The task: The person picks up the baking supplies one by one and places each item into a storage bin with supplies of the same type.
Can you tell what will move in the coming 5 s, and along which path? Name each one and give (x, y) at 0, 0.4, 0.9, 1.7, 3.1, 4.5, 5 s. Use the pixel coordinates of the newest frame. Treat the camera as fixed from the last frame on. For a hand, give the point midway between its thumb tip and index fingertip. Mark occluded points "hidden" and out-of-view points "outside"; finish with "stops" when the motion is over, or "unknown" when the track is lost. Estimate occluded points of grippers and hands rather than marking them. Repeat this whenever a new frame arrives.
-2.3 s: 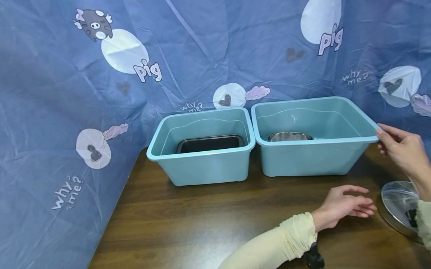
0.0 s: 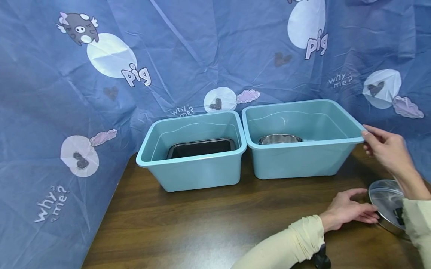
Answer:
round metal flour sieve: (393, 207) (393, 207) (396, 207) (395, 207) (380, 201) (369, 200) (366, 200)
left hand: (365, 196) (367, 196) (369, 196) (364, 195) (345, 189) (333, 188) (329, 189)

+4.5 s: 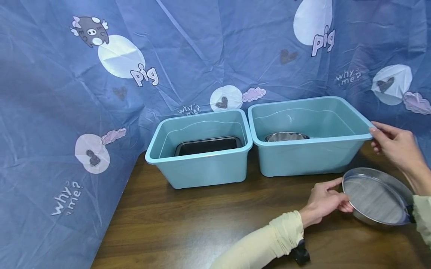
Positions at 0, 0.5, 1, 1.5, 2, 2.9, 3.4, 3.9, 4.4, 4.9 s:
round metal flour sieve: (377, 197) (374, 197) (368, 197) (362, 197) (359, 197) (360, 197) (361, 196) (359, 191) (360, 190) (359, 187)
left hand: (340, 185) (336, 186) (330, 185) (325, 185) (321, 184) (321, 183) (320, 182) (319, 179) (318, 177) (317, 175)

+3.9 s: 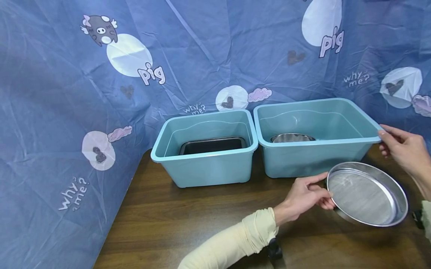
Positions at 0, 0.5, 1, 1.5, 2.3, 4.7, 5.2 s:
round metal flour sieve: (367, 194) (368, 193) (367, 190) (366, 186) (370, 179) (356, 150) (353, 145)
left hand: (325, 181) (325, 179) (323, 177) (322, 174) (324, 168) (312, 145) (310, 141)

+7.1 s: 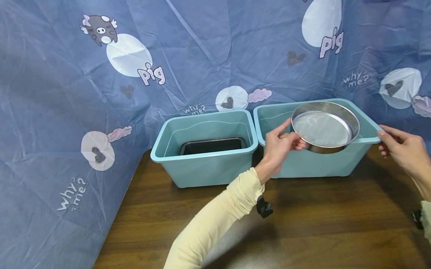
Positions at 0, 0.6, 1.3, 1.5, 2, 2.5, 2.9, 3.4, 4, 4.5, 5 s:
round metal flour sieve: (325, 126) (322, 123) (318, 120) (315, 119) (311, 119) (310, 119) (311, 118) (297, 135) stops
left hand: (291, 126) (289, 123) (286, 121) (284, 120) (282, 118) (281, 118) (281, 117) (278, 121) (274, 123) (274, 130) (273, 143)

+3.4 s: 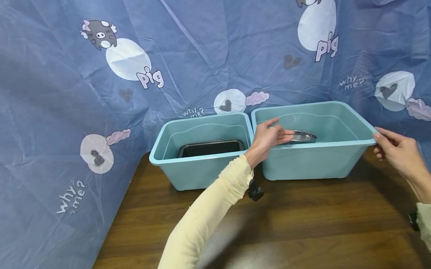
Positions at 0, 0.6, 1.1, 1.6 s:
left hand: (276, 124) (271, 126) (271, 132) (270, 145)

